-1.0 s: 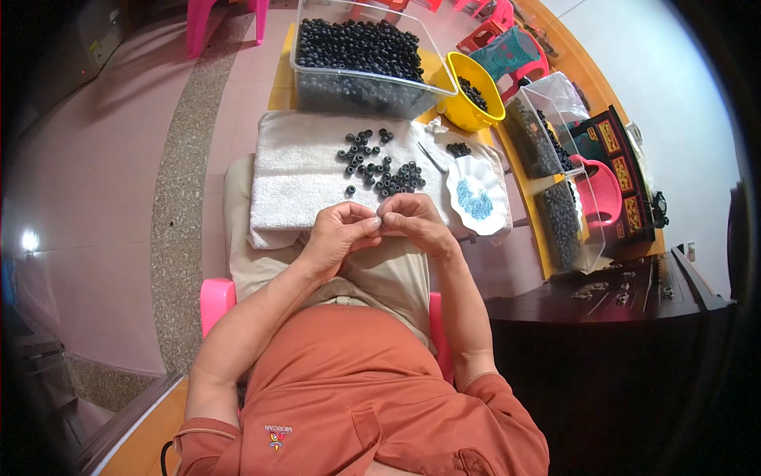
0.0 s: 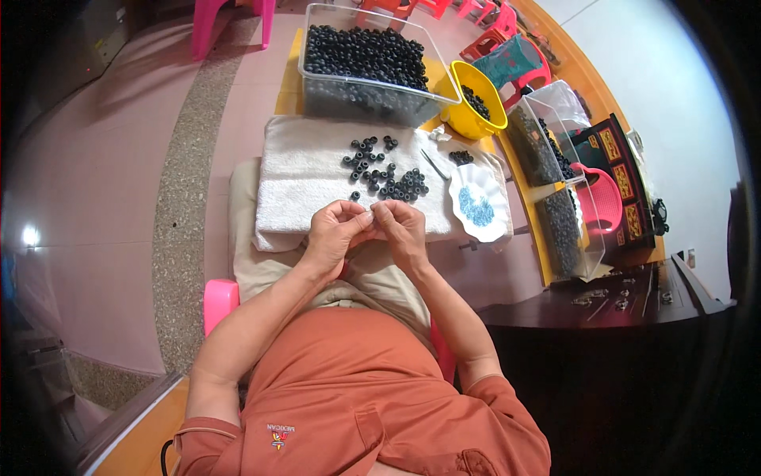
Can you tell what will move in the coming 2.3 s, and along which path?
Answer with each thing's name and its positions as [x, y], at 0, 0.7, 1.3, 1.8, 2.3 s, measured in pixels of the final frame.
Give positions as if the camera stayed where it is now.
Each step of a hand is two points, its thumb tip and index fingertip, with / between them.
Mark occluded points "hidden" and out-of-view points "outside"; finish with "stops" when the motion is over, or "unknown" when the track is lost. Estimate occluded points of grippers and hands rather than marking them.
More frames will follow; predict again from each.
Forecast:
right hand: [379, 208]/[371, 210] [367, 221]/[372, 204] [365, 220]/[371, 202] stops

